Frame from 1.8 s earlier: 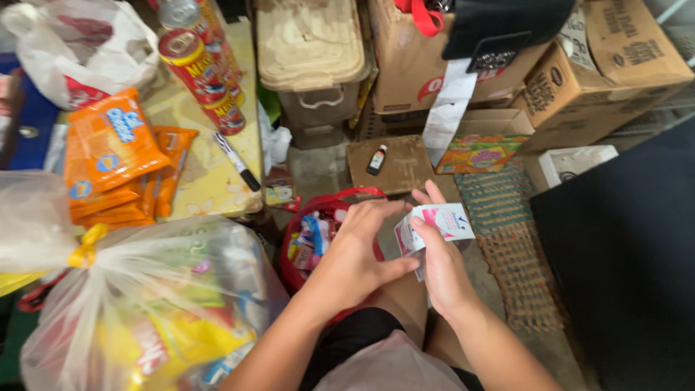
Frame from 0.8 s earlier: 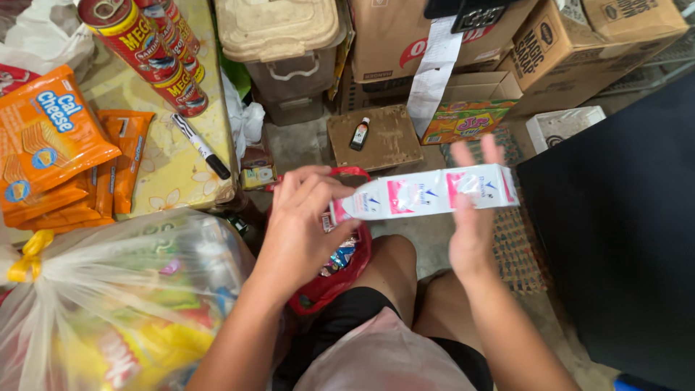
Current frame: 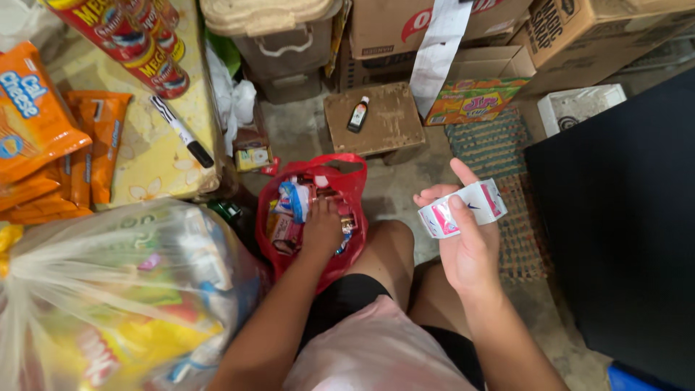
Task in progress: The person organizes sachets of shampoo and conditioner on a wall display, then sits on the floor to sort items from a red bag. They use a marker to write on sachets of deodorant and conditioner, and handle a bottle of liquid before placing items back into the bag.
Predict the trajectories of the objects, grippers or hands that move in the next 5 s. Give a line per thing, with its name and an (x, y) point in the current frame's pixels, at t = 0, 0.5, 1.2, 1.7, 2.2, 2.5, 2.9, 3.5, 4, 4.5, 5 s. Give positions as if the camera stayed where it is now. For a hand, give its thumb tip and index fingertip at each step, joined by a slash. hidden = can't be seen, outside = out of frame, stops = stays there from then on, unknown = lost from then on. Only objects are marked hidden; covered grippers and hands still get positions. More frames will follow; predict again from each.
white and pink deodorant sachet strip: (464, 207) (426, 166) hidden hidden (491, 231) (470, 216) (435, 232) stops
pink and black Cream Silk sachet strip: (329, 199) (330, 194) (329, 195) (391, 197) (352, 184) (359, 192) (387, 204) (365, 224) (363, 223) (360, 239) (363, 302)
black and white marker: (181, 131) (181, 131) (181, 131) (181, 131) (181, 131) (181, 131) (181, 131) (181, 131) (196, 148) (251, 155) (369, 219)
left hand: (336, 222)/(331, 199) (340, 213)/(339, 201) (321, 187)/(304, 177) (383, 170)/(403, 162) (343, 157)/(361, 158) (365, 170)/(372, 179) (399, 185)/(391, 195) (369, 178)/(361, 192) (220, 155)/(192, 145) (269, 171)/(267, 162) (391, 252)/(390, 236)
right hand: (455, 199)/(454, 162) (444, 208)/(445, 171) (433, 220)/(429, 181) (409, 246)/(417, 183) (431, 184)/(429, 179) (427, 191)/(426, 183) (437, 186)/(441, 175) (387, 235)/(370, 235) (388, 230)/(373, 227) (387, 240)/(365, 227) (393, 299)/(376, 295)

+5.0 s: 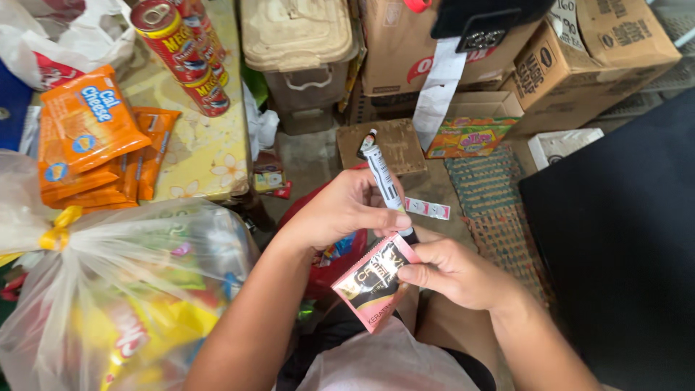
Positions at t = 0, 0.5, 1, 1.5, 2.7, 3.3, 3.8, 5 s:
pink and black Cream Silk sachet strip: (377, 279) (383, 282) (406, 235) (425, 220) (484, 254) (479, 254) (478, 255) (491, 240)
black and white marker: (388, 190) (388, 200) (350, 177) (386, 238) (413, 278) (410, 287) (400, 274) (395, 235)
left hand: (404, 224)/(402, 213) (419, 211)/(400, 222) (375, 168)/(381, 162) (433, 226)/(427, 209) (464, 249)/(446, 262) (464, 256)/(444, 267) (452, 253)/(434, 266) (430, 202)/(406, 185)
right hand: (404, 275)/(387, 275) (400, 280)/(390, 273) (432, 233)/(419, 226) (464, 215)/(428, 195) (537, 219)/(457, 211) (531, 220)/(469, 218) (531, 220)/(465, 217) (626, 250)/(489, 190)

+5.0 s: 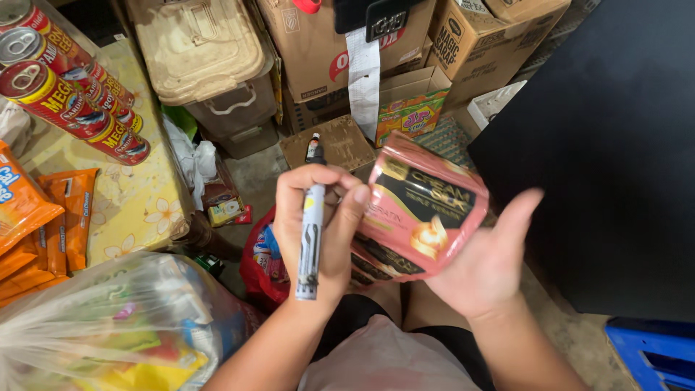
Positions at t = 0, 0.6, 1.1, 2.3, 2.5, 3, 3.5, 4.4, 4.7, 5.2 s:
pink and black Cream Silk sachet strip: (421, 212) (415, 234) (421, 239) (415, 234) (401, 219) (366, 181) (343, 174) hidden hidden (368, 187)
black and white marker: (312, 230) (309, 252) (313, 240) (294, 214) (266, 203) (237, 212) (230, 204) (254, 187) (250, 192) (193, 181)
left hand: (362, 189)/(334, 178) (393, 225)/(383, 205) (391, 214)/(367, 232) (377, 206)/(358, 223) (328, 184)/(318, 180) (301, 175)/(273, 175) (289, 179)/(271, 179) (280, 161)/(296, 185) (278, 172)/(298, 192) (204, 154)/(231, 175)
right hand: (538, 192)/(408, 165) (458, 194)/(388, 198) (462, 198)/(382, 207) (456, 185)/(378, 199) (465, 167)/(396, 163) (377, 127)/(359, 137) (328, 164)/(330, 173) (312, 218)/(318, 211) (305, 230)/(318, 227) (286, 234)/(275, 218)

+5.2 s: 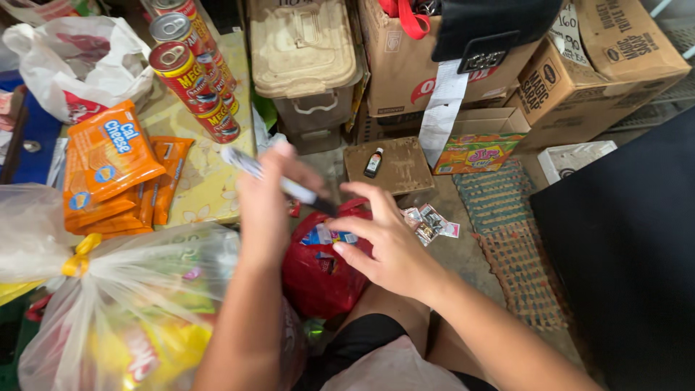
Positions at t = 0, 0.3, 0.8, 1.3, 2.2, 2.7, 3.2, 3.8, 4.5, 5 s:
black and white marker: (280, 181) (226, 158) (218, 156) (196, 173) hidden hidden hidden hidden hidden hidden
Magic Sarap cardboard box with price sign flap: (597, 71) (597, 71) (597, 71) (597, 71) (597, 71) (597, 71) outside outside outside outside
left hand: (284, 152)/(301, 177) (240, 168)/(214, 147) (251, 177)/(235, 159) (445, 159)/(453, 121) (502, 104)/(518, 74) (496, 111)/(514, 76) (502, 113)/(516, 71) (535, 103)/(542, 56) (519, 117)/(520, 95) (526, 110)/(524, 89)
right hand: (340, 249)/(333, 230) (347, 237)/(342, 210) (354, 238)/(347, 206) (448, 181)/(458, 138) (505, 109)/(529, 92) (507, 113)/(528, 102) (496, 110)/(517, 107) (603, 95)/(593, 96) (537, 118)/(530, 108) (482, 139)/(479, 132)

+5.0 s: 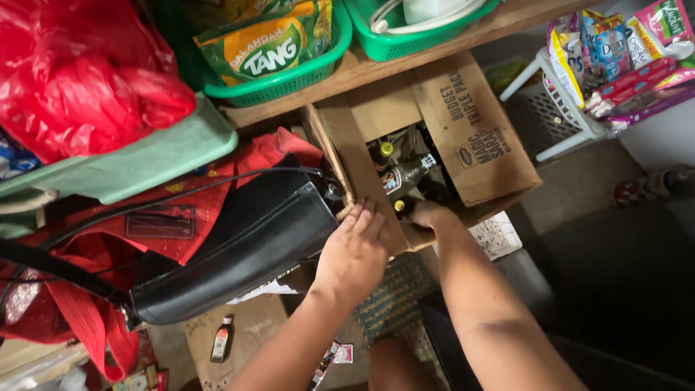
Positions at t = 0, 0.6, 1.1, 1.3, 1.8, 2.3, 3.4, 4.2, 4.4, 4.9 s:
Magic Sarap cardboard box with price sign flap: (424, 152) (418, 158) (427, 165) (428, 163) (419, 163) (413, 154) (416, 157) (420, 160) (423, 162) (413, 165)
clear glass liquor bottle with dark cap: (406, 176) (406, 176) (420, 185) (432, 177) (425, 150) (411, 152) (425, 162) (425, 162) (425, 162) hidden
amber rum bottle with gold cap: (400, 206) (400, 206) (400, 206) (400, 206) (400, 206) (400, 206) (421, 204) (426, 191) (431, 184) (453, 185)
left hand: (379, 249)/(379, 221) (383, 248)/(386, 228) (394, 245)/(393, 230) (394, 246)/(393, 231) (389, 251)/(386, 240) (393, 243)/(390, 231) (394, 245)/(394, 229) (400, 241)/(399, 224) (401, 241)/(400, 225) (400, 232)/(404, 196)
right hand: (403, 217)/(403, 206) (418, 171)/(437, 176) (432, 167)/(438, 169) (457, 156)/(468, 156) (439, 141)/(453, 134) (408, 153)/(413, 139) (427, 196)/(428, 187) (434, 184)/(442, 183) (460, 166)/(471, 175) (534, 179)/(528, 194)

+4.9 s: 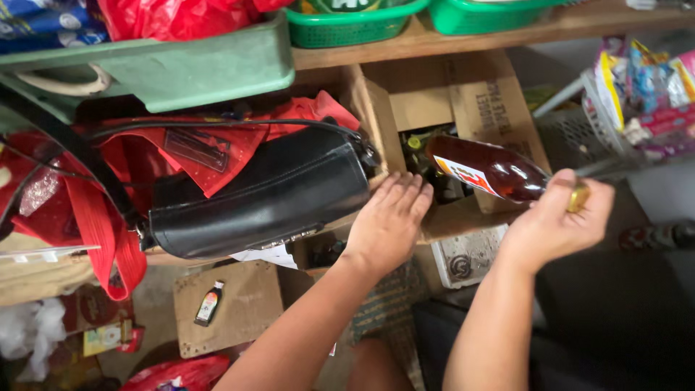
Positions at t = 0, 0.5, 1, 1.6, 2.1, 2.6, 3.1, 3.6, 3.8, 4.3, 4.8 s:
Magic Sarap cardboard box with price sign flap: (451, 147) (413, 173) stops
amber rum bottle with gold cap: (494, 172) (457, 202) (219, 318) (199, 300) (199, 297) (234, 281) (241, 273) (245, 273) (239, 281) (226, 290) (113, 372)
left hand: (416, 219)/(425, 181) (400, 247)/(388, 193) (269, 293)/(246, 254) (236, 315)/(213, 283) (257, 296)/(239, 262) (265, 265)/(262, 240) (265, 243)/(257, 235) (265, 245)/(263, 248) (264, 250)/(259, 252) (228, 290)/(207, 281) (156, 336)/(182, 296)
right hand: (567, 173)/(558, 189) (562, 187)/(559, 200) (317, 217)/(330, 219) (261, 255)/(273, 245) (262, 263)/(274, 248) (286, 268)/(283, 241) (247, 259)/(251, 234) (260, 262)/(269, 246) (260, 263)/(266, 244) (262, 277)/(277, 251) (207, 320)/(204, 277)

